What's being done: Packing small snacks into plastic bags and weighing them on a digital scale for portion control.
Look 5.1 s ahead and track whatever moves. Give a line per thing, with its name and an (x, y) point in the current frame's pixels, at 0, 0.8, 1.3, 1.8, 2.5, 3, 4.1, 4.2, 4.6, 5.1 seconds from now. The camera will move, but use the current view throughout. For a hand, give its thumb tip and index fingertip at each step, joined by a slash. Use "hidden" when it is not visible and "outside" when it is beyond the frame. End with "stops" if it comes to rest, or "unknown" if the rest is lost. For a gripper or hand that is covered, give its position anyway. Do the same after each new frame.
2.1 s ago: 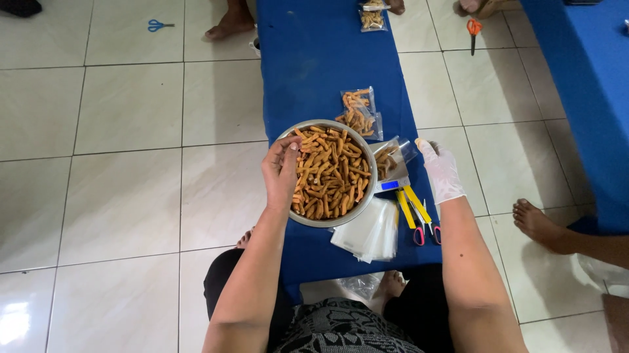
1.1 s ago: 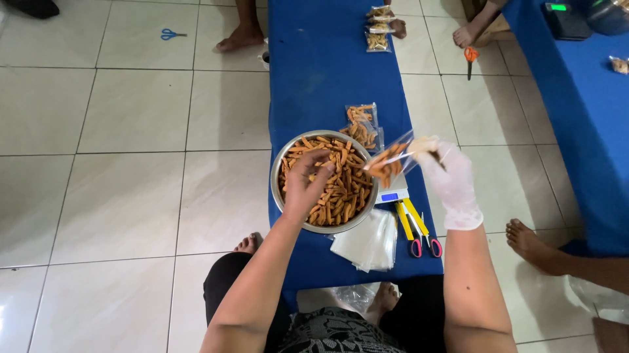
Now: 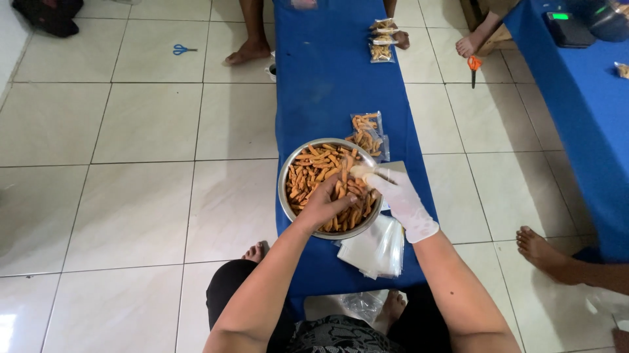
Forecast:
clear plastic snack bag: (353, 186) (352, 200) (348, 203) (348, 203) (350, 202) (350, 204) (349, 201) (351, 202) stops
left hand: (353, 200)/(353, 178) (341, 177)/(345, 190) (334, 178)/(345, 172) (341, 177)/(345, 180) (341, 179)/(344, 186) (345, 182)/(346, 180) (333, 177)/(343, 173) (332, 179)/(338, 166) (348, 183)/(350, 182) (357, 188)/(360, 185)
right hand: (367, 177)/(362, 172) (353, 183)/(353, 172) (360, 182)/(354, 176) (365, 185)/(354, 173) (358, 183)/(354, 183) (356, 186)/(354, 186) (363, 183)/(357, 178) (362, 184)/(355, 179) (361, 187)/(352, 180) (363, 197)/(366, 191)

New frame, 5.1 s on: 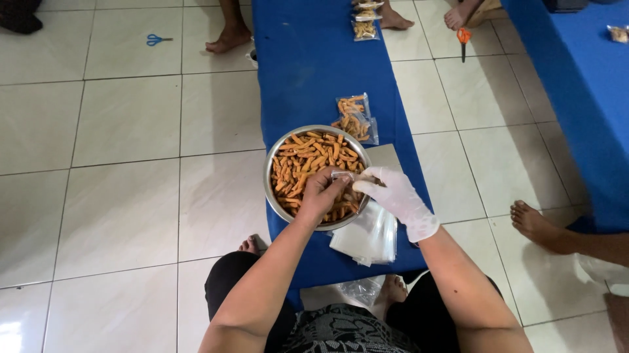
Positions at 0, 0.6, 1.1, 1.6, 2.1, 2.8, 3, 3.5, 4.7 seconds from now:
clear plastic snack bag: (347, 192) (348, 191) (352, 188) (366, 195) (365, 196) (368, 196) (372, 195) (370, 195) (356, 180)
yellow stapler: (411, 203) (411, 203) (423, 183) (404, 172) (397, 167) (397, 165) (400, 162) (396, 162) (401, 193)
left hand: (349, 177)/(352, 173) (349, 176)/(352, 178) (353, 181)/(356, 179) (369, 191)/(371, 191) (365, 190)/(370, 192) (378, 200)/(366, 186) (378, 205)/(369, 190) (377, 204)/(374, 191) (352, 194)/(354, 181)
right hand: (355, 186)/(358, 180) (393, 190)/(406, 181) (416, 167)/(410, 158) (416, 149)/(396, 146) (398, 150)/(397, 140) (407, 139)/(393, 144) (414, 135)/(399, 142) (404, 142)/(394, 129) (396, 197)/(410, 196)

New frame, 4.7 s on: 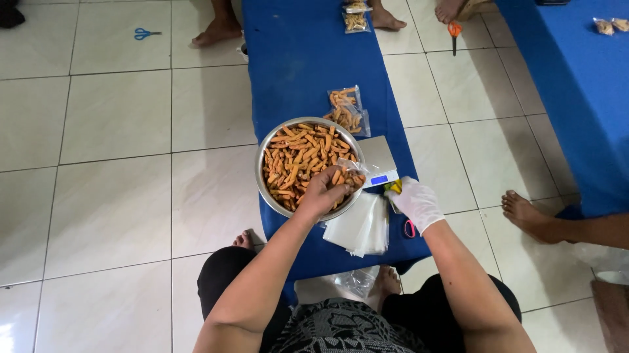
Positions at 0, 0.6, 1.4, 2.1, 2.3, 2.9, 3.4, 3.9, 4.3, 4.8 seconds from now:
clear plastic snack bag: (350, 176) (353, 173) (381, 124) stops
yellow stapler: (394, 187) (401, 210) stops
clear plastic snack bag: hidden hidden hidden hidden hidden (356, 232) (351, 244) (344, 238) (345, 240) (337, 240)
left hand: (346, 189)/(348, 176) (352, 187)/(348, 170) (297, 157)/(295, 143) (373, 235)/(380, 221) (362, 261)/(360, 237) (358, 254)/(353, 229) (332, 236)/(340, 216) (328, 234)/(331, 239) (326, 238)/(327, 252) (310, 230)/(325, 230)
right hand: (389, 192)/(403, 191) (368, 171)/(368, 171) (394, 120)/(397, 114) (402, 168)/(398, 161) (401, 197)/(396, 191) (390, 217)/(387, 206) (366, 229)/(360, 226) (362, 230)/(362, 217) (358, 226)/(365, 198) (351, 225)/(344, 227)

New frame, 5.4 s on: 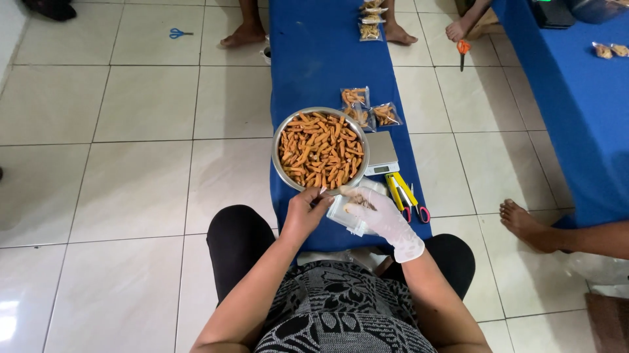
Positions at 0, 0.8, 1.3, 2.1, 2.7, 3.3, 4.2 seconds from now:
clear plastic snack bag: (340, 204) (346, 203) (346, 207) (348, 204) (344, 154) (319, 136) (289, 126)
left hand: (332, 200)/(329, 203) (334, 202)/(332, 203) (336, 204)/(334, 205) (339, 198)/(339, 201) (340, 152)/(332, 151) (308, 134)/(316, 124) (272, 120)/(276, 115)
right hand: (343, 210)/(343, 197) (351, 204)/(351, 178) (349, 213)/(351, 202) (349, 203)/(353, 197) (353, 156)/(353, 149) (331, 151)/(320, 128) (294, 137)/(294, 122)

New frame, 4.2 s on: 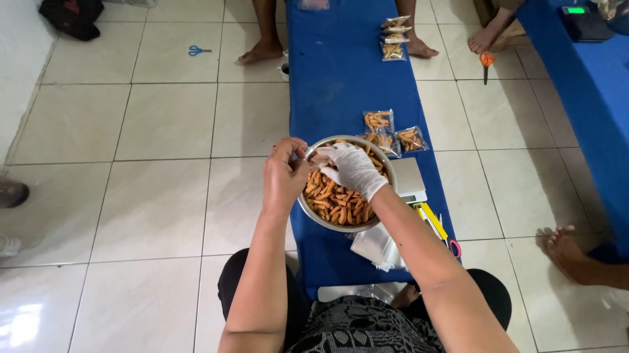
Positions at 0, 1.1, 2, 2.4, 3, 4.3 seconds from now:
clear plastic snack bag: (313, 163) (319, 167) (339, 171) (358, 177) stops
handful of orange snack sticks: hidden hidden (374, 171) (376, 148) (363, 158) (361, 165)
left hand: (298, 164)/(303, 160) (304, 162)/(311, 154) (328, 165)/(336, 158) (348, 173)/(352, 164) (346, 170)/(348, 158) (348, 168)/(353, 159)
right hand: (316, 169)/(316, 153) (343, 200)/(341, 172) (367, 176)/(365, 165) (372, 141)/(376, 122) (359, 160)/(359, 144) (369, 169)/(358, 156)

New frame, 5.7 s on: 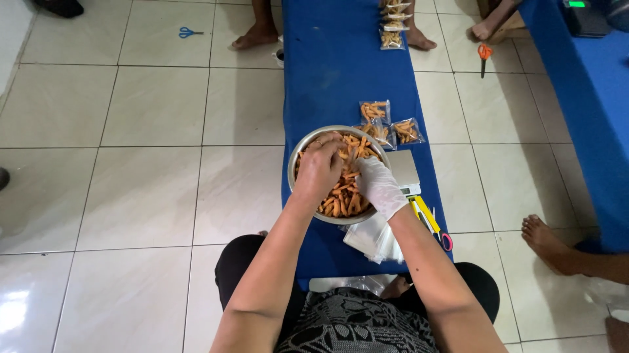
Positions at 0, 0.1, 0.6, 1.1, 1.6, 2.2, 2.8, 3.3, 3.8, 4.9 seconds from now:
clear plastic snack bag: (346, 160) (346, 159) (348, 156) (351, 155) (353, 155) (354, 159) (365, 160) (366, 161) (367, 161) (362, 177)
handful of orange snack sticks: (358, 174) (360, 170) (380, 139) (359, 139) (357, 144) hidden hidden hidden hidden hidden
left hand: (334, 151)/(346, 147) (333, 151)/(345, 147) (334, 154)/(344, 131) (338, 156)/(347, 125) (338, 154)/(348, 123) (342, 155)/(343, 116) (371, 178)/(358, 155) (365, 183)/(367, 165) (357, 182)/(357, 165) (354, 189)/(360, 173)
right hand: (356, 176)/(356, 170) (359, 174)/(358, 167) (375, 147)/(371, 137) (355, 148)/(356, 135) (366, 151)/(355, 138) (347, 181)/(353, 142) (375, 151)/(373, 145) (373, 158)/(371, 149) (381, 152)/(378, 150) (363, 172)/(367, 165)

